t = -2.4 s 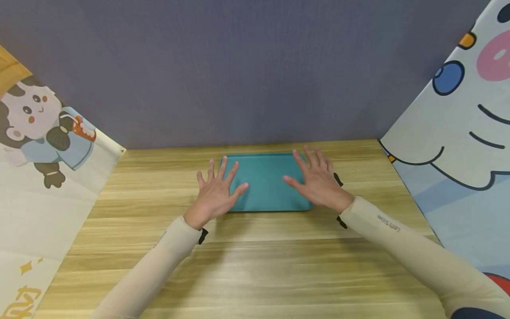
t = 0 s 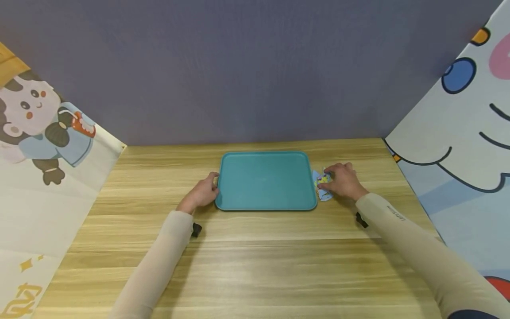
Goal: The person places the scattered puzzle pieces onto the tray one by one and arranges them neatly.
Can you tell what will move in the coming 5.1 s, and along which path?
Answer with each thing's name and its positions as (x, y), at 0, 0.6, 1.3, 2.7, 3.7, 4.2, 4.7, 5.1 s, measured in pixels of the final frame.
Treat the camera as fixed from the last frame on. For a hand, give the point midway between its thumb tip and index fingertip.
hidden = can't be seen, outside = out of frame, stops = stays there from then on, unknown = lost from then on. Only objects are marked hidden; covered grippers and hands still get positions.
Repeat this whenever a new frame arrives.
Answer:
blue and yellow patterned puzzle piece: (324, 178) (322, 171) (287, 164) (239, 173) (232, 172) stops
right hand: (325, 179) (323, 174) (288, 167) (238, 177) (232, 174) (237, 168) (251, 164) (265, 161)

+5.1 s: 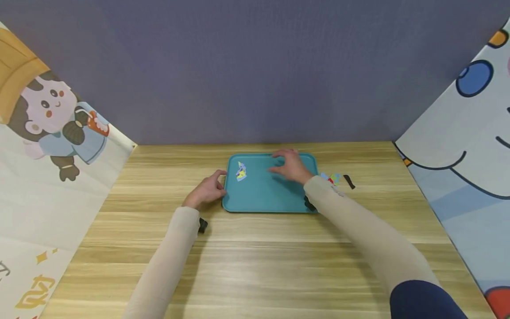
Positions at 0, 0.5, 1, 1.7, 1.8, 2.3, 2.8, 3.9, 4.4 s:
red and green patterned puzzle piece: (331, 179) (331, 179) (331, 179) (331, 179) (331, 179) (333, 181) (333, 180) (323, 169) (305, 165)
right hand: (273, 162) (289, 167) (309, 173) (334, 182) (334, 181) (336, 181) (336, 180) (325, 171) (307, 168)

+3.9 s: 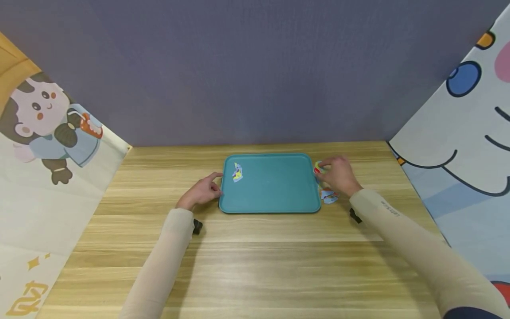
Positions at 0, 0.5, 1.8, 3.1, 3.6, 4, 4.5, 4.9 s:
red and green patterned puzzle piece: (319, 169) (301, 166) (254, 171) stops
right hand: (321, 171) (303, 169) (255, 175) (262, 166) (287, 163) (315, 163) (322, 178) (322, 183)

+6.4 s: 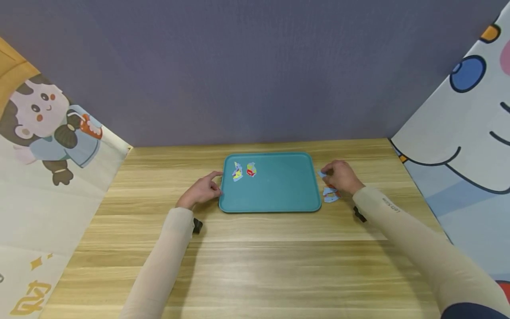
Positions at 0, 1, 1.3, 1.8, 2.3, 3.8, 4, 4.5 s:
curved blue and yellow puzzle piece: (322, 174) (304, 163) (291, 163) (274, 165) (266, 165) (265, 168) (265, 166) (266, 173)
right hand: (326, 176) (308, 166) (295, 166) (277, 168) (269, 168) (267, 171) (266, 168) (277, 169)

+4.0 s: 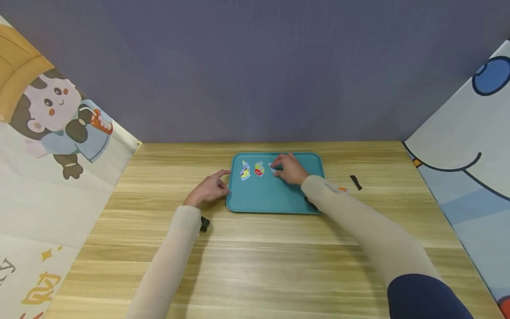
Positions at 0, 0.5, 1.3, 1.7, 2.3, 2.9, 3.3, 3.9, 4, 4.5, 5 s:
triangular light blue puzzle piece: (339, 200) (339, 200) (339, 200) (338, 205) (337, 204) (329, 191) (308, 185) (293, 180) (291, 179) (287, 172) (286, 171)
right hand: (274, 171) (285, 173) (328, 185) (340, 209) (343, 206) (336, 193) (313, 186) (299, 179) (298, 179) (293, 174) (293, 172)

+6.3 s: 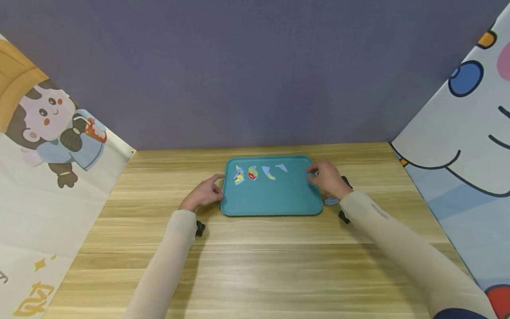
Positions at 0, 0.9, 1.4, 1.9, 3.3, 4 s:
small rounded light blue puzzle piece: (331, 202) (330, 200) (331, 199) (333, 199) (334, 195) (312, 183)
right hand: (310, 176) (330, 200) (332, 201) (338, 201) (336, 197) (313, 184)

